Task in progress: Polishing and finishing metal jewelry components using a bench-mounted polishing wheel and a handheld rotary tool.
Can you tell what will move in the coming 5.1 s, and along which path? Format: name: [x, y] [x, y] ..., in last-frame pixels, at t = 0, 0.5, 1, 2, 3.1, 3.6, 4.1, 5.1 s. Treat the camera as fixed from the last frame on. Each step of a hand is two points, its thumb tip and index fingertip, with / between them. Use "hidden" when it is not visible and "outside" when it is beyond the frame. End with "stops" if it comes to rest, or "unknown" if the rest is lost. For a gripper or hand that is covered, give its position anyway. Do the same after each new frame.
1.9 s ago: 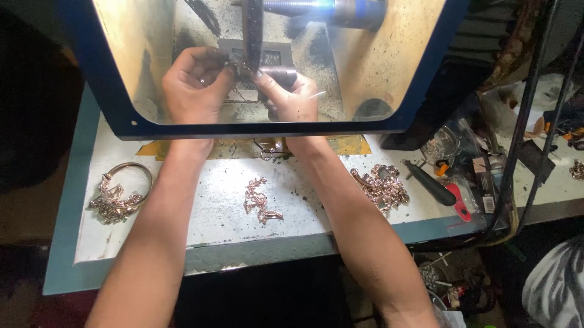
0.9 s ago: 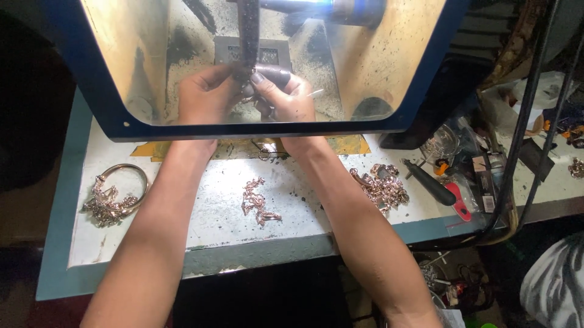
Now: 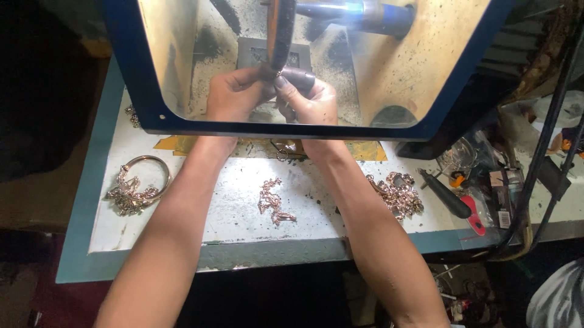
rose-gold chain with bar plate: [283, 217] [283, 217] [283, 217] [283, 217] [283, 217] [285, 220] [289, 230] [287, 234]
left hand: [273, 82]/[278, 62] [271, 90]/[278, 66] [275, 90]/[280, 80] [270, 95]/[282, 90] [295, 105]/[287, 105] [285, 102]/[288, 95] [278, 97]/[283, 97] [275, 93]/[280, 93]
right hand: [277, 77]/[273, 73] [276, 81]/[272, 74] [296, 142]/[295, 140] [364, 216]/[373, 203] [295, 229]/[310, 211] [290, 223]/[287, 188] [300, 233]/[305, 201] [274, 203]/[275, 161]

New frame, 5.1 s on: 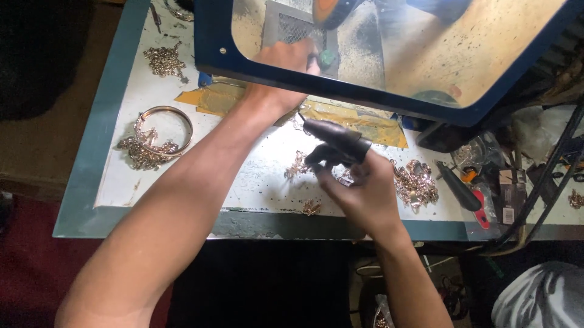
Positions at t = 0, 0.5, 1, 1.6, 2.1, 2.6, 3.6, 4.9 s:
thin beaded chain bracelet: hidden hidden hidden hidden [338, 132] [390, 128] [391, 122] [364, 133]
rose-gold link chain: [297, 166] [305, 177] [323, 198] stops
left hand: [309, 60]/[313, 61] [310, 64]/[311, 62] [312, 65]/[312, 61] [315, 66]/[316, 61] [352, 111]/[336, 115] [340, 156]/[361, 158] [361, 147]/[359, 154] [376, 126]/[371, 120]
right hand: [313, 170]/[321, 125] [308, 159]/[316, 133] [311, 141]/[319, 127] [325, 161]/[329, 105] [343, 149]/[360, 118] [410, 139]/[447, 89] [418, 156]/[445, 100] [387, 150]/[436, 117]

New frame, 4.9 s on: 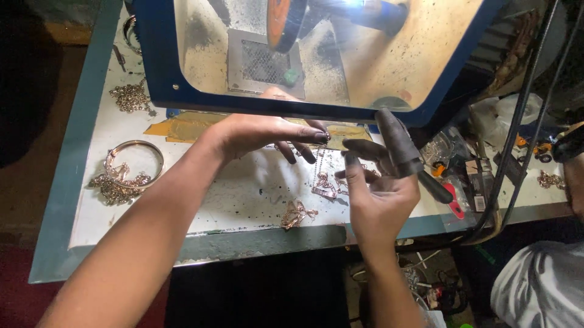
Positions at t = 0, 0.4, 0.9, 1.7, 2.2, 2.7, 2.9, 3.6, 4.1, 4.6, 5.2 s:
thin beaded chain bracelet: [323, 148] [328, 154] [333, 165] [334, 167] [330, 164] [325, 162] [326, 163] [331, 167] [329, 164] [327, 159] [326, 158]
left hand: [330, 140]/[330, 134] [328, 152]/[329, 144] [326, 158]/[330, 152] [327, 172]/[327, 158] [327, 165]/[324, 152] [330, 156]/[319, 155] [328, 160]/[326, 150] [324, 168]/[325, 152] [325, 159]/[320, 159] [322, 155]/[325, 154] [324, 157]/[322, 158]
right hand: [346, 160]/[385, 126] [326, 163]/[388, 131] [343, 163]/[371, 141] [339, 156]/[368, 140] [340, 165]/[362, 150] [345, 163]/[387, 120] [342, 176]/[371, 140] [351, 169]/[361, 157] [345, 176]/[364, 147] [316, 191]/[343, 147] [331, 179]/[366, 135]

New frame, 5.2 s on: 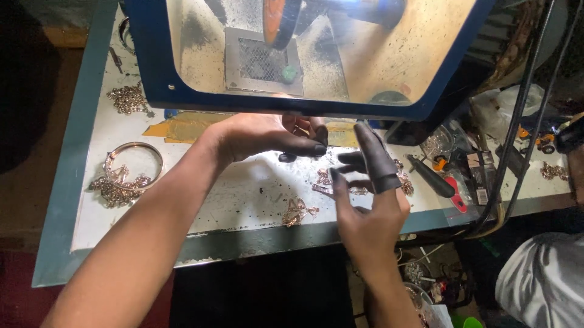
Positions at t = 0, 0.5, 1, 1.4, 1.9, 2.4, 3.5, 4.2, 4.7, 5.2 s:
thin beaded chain bracelet: [326, 153] [326, 153] [327, 151] [327, 152] [325, 155] [316, 161] [325, 154] [325, 159] [325, 158] [336, 162]
left hand: [323, 152]/[322, 153] [325, 153]/[323, 143] [330, 150]/[325, 139] [333, 149]/[323, 140] [330, 154]/[327, 138] [328, 146]/[324, 136] [330, 150]/[329, 134] [326, 155]/[337, 131] [326, 154]/[339, 130] [328, 160]/[329, 156]
right hand: [332, 174]/[366, 128] [322, 156]/[343, 140] [331, 149]/[344, 131] [336, 146]/[354, 125] [338, 161]/[364, 137] [316, 167]/[348, 149] [335, 164]/[359, 135] [336, 158]/[363, 131] [339, 163]/[376, 141] [350, 159]/[395, 129]

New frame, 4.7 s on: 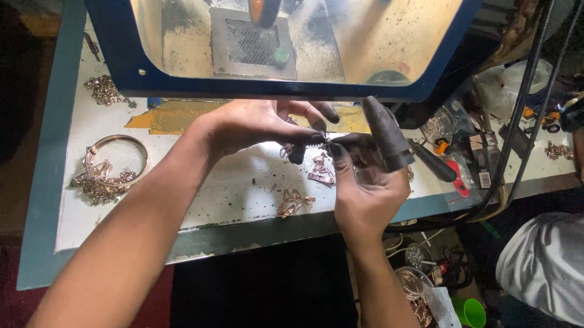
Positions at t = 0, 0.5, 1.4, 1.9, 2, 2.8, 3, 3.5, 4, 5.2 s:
thin beaded chain bracelet: [319, 144] [331, 147] [330, 142] [326, 142] [326, 142] [330, 136] stops
left hand: [320, 139]/[334, 113] [322, 146]/[324, 141] [328, 147]/[326, 132] [324, 137]/[328, 133] [322, 138]/[327, 132] [322, 149]/[336, 132] [321, 155]/[331, 133] [315, 157]/[329, 132] [316, 137]/[329, 126] [321, 131]/[324, 132]
right hand: [334, 148]/[373, 123] [346, 144]/[393, 110] [343, 142]/[373, 125] [337, 145]/[384, 105] [337, 145]/[381, 109] [347, 134]/[397, 103] [348, 133]/[385, 117] [350, 127]/[404, 95] [349, 133]/[405, 104] [351, 146]/[375, 102]

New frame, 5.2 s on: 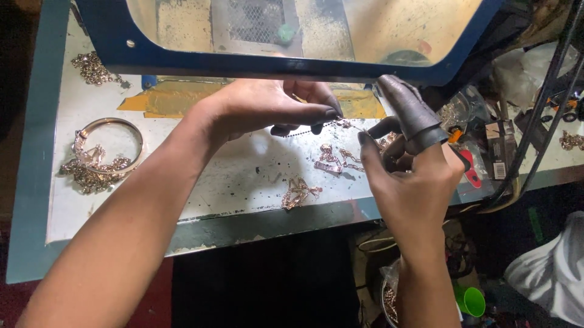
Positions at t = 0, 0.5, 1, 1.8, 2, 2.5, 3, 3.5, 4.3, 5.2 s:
thin beaded chain bracelet: [339, 123] [339, 133] [338, 143] [336, 130] [336, 129] [338, 125] [335, 137] [329, 162] [290, 280] [288, 301]
left hand: [334, 117]/[335, 119] [336, 123]/[334, 132] [333, 142]/[339, 147] [333, 130]/[335, 131] [334, 129]/[326, 128] [336, 124]/[337, 119] [337, 131]/[339, 129] [334, 157]/[325, 150] [280, 288]/[269, 275] [280, 300]/[277, 297]
right hand: [365, 134]/[397, 85] [366, 130]/[412, 85] [359, 127]/[404, 78] [360, 134]/[396, 84] [361, 134]/[404, 88] [352, 142]/[398, 86] [359, 139]/[390, 101] [357, 172]/[386, 126] [324, 251]/[351, 199] [310, 287]/[331, 235]

